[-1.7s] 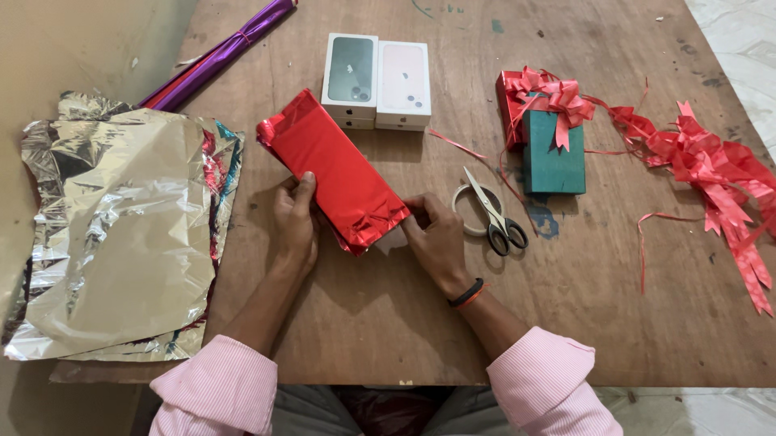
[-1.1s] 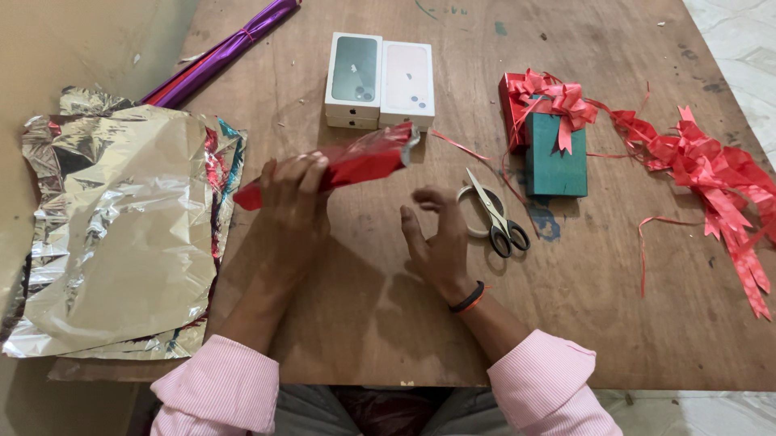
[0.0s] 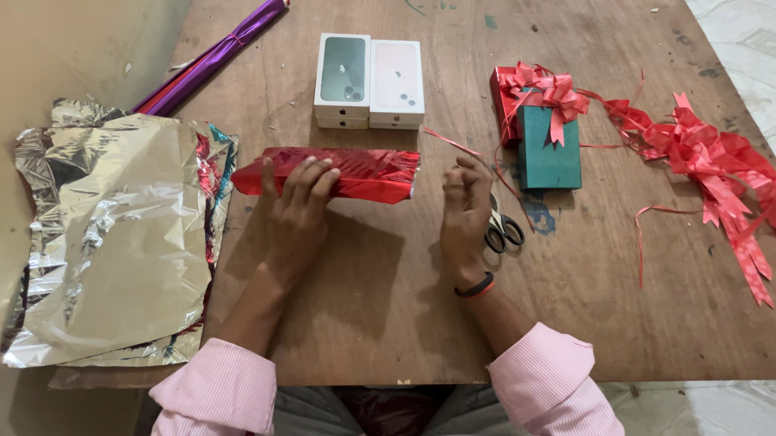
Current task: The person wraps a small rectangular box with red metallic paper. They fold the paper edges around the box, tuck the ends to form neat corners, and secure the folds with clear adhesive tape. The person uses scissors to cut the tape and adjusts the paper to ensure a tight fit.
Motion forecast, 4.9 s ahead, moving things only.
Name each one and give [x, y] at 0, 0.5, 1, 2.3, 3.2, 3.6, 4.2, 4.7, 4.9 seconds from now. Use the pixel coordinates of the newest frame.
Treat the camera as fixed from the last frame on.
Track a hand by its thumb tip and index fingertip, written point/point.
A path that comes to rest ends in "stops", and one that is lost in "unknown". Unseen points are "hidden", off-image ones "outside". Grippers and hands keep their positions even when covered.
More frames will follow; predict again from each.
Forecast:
small box in red metallic wrapping paper: [333, 174] [374, 199] [370, 202] [336, 198] [338, 200] [339, 196] [373, 200] stops
left hand: [320, 188]/[333, 170] [339, 204]/[346, 192] [354, 224]/[368, 202] [360, 217]/[377, 191] [369, 223]/[391, 213] [362, 214]/[375, 208] [359, 223]/[357, 218] [348, 217]/[349, 201] [353, 220]/[344, 204]
right hand: [451, 176]/[451, 171] [386, 235]/[400, 177] [388, 221]/[396, 176] [386, 214]/[391, 197] [394, 205]/[401, 208] [455, 181]/[449, 171] [390, 218]/[401, 178] [398, 217]/[405, 175] [397, 216]/[418, 182]

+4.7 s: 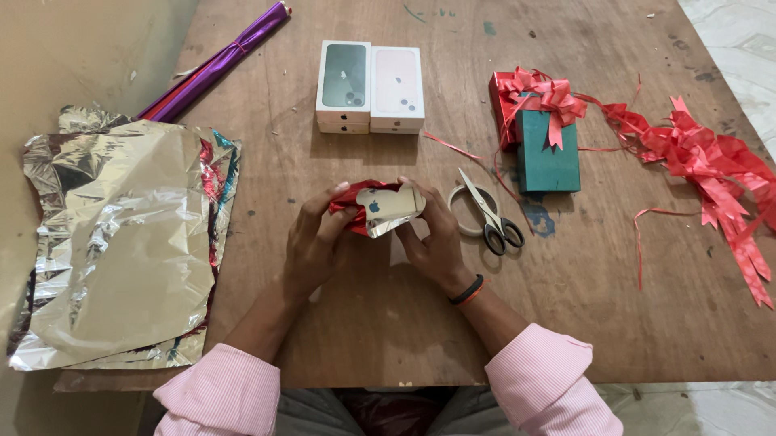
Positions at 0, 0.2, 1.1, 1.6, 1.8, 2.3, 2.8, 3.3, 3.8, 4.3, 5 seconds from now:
small box in red metallic wrapping paper: [377, 207] [375, 207] [376, 218] [375, 213] [371, 214] [383, 242] [383, 247] [380, 246] [379, 247] [378, 239] [379, 229]
left hand: [349, 220]/[350, 204] [353, 223]/[345, 208] [353, 230]/[346, 211] [353, 223]/[345, 209] [349, 231]/[341, 212] [339, 265]/[355, 239] [363, 287]/[377, 269] [368, 291]/[377, 271] [387, 291]/[386, 279] [386, 277]/[401, 242] [394, 271]/[403, 239]
right hand: [398, 220]/[404, 179] [397, 219]/[417, 185] [397, 227]/[420, 202] [398, 228]/[418, 201] [396, 231]/[417, 204] [409, 250]/[432, 226] [409, 258]/[430, 235] [409, 263]/[412, 239] [413, 257]/[406, 238] [417, 256]/[404, 243] [418, 231]/[411, 194]

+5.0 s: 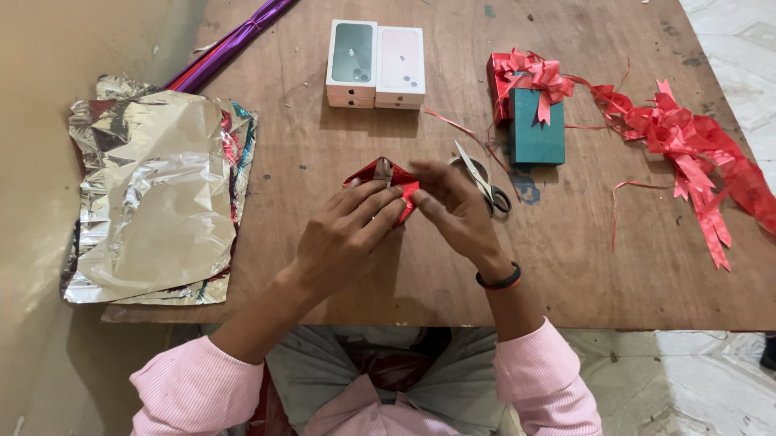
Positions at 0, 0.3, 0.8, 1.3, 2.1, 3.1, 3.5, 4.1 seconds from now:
left hand: [395, 225]/[403, 197] [388, 207]/[392, 164] [389, 168]/[394, 127] [395, 169]/[386, 144] [395, 157]/[395, 130] [396, 176]/[396, 127] [397, 166]/[413, 139] [385, 190]/[383, 188]
right hand: [417, 194]/[412, 162] [419, 189]/[412, 170] [418, 190]/[411, 174] [417, 188]/[410, 171] [417, 185]/[406, 172] [422, 179]/[413, 170] [411, 202]/[411, 180] [408, 201]/[405, 179]

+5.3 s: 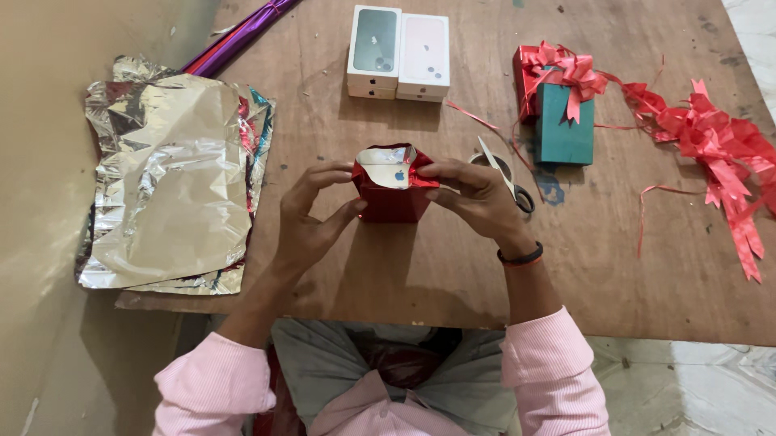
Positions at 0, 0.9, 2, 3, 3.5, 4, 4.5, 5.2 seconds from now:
left hand: [363, 205]/[349, 176] [380, 199]/[380, 179] [387, 195]/[388, 181] [378, 199]/[380, 185] [373, 185]/[381, 168] [379, 204]/[375, 180] [378, 205]/[382, 190] [375, 185]/[378, 167]
right hand: [435, 196]/[426, 170] [430, 200]/[424, 175] [424, 193]/[418, 183] [424, 195]/[419, 185] [428, 185]/[439, 159] [426, 204]/[436, 181] [426, 205]/[426, 191] [427, 188]/[433, 159]

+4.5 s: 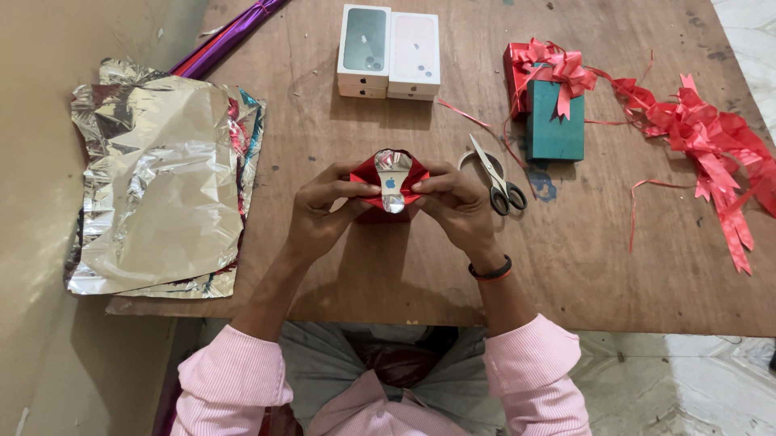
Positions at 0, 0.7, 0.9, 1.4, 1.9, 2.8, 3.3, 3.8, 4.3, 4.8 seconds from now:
left hand: [370, 204]/[373, 188] [366, 183]/[369, 165] [364, 175]/[352, 137] [374, 168]/[383, 156] [370, 165]/[381, 156] [369, 166]/[382, 158] [370, 165]/[379, 155] [370, 171]/[381, 162] [370, 169]/[379, 160] [365, 172]/[374, 157]
right hand: [418, 203]/[418, 188] [419, 185]/[424, 155] [419, 176]/[432, 147] [419, 167]/[421, 143] [412, 172]/[405, 152] [412, 163]/[405, 162] [410, 162]/[404, 158] [410, 173]/[400, 166] [413, 168]/[408, 163] [411, 170]/[404, 160]

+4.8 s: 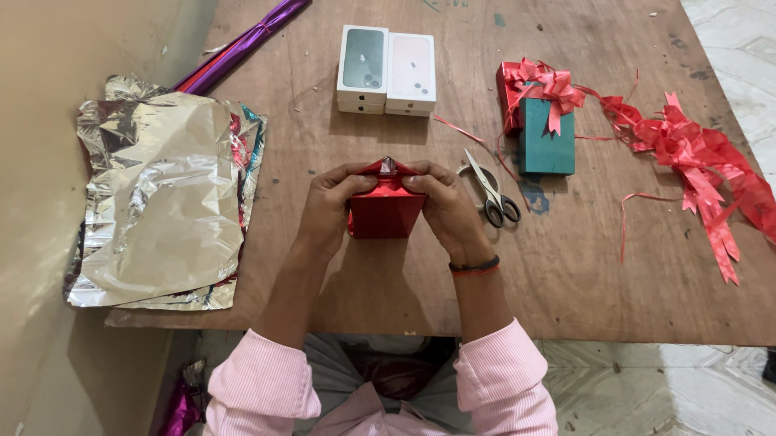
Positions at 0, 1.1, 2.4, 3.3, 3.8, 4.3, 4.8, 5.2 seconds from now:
small box in red metallic wrapping paper: [386, 200] [385, 203] [389, 203] [397, 198] [389, 205] [377, 199] [368, 191] [371, 188]
left hand: [368, 181]/[376, 167] [370, 182]/[379, 176] [374, 187]/[379, 187] [398, 194]/[397, 187] [355, 137]/[355, 130] [347, 168]/[353, 177] [360, 191]/[359, 188] [360, 197]/[352, 198]
right hand: [413, 179]/[406, 170] [412, 181]/[402, 174] [423, 191]/[404, 197] [449, 168]/[399, 173] [453, 158]/[395, 168] [398, 190]/[388, 177] [385, 204]/[385, 177] [384, 201]/[382, 173]

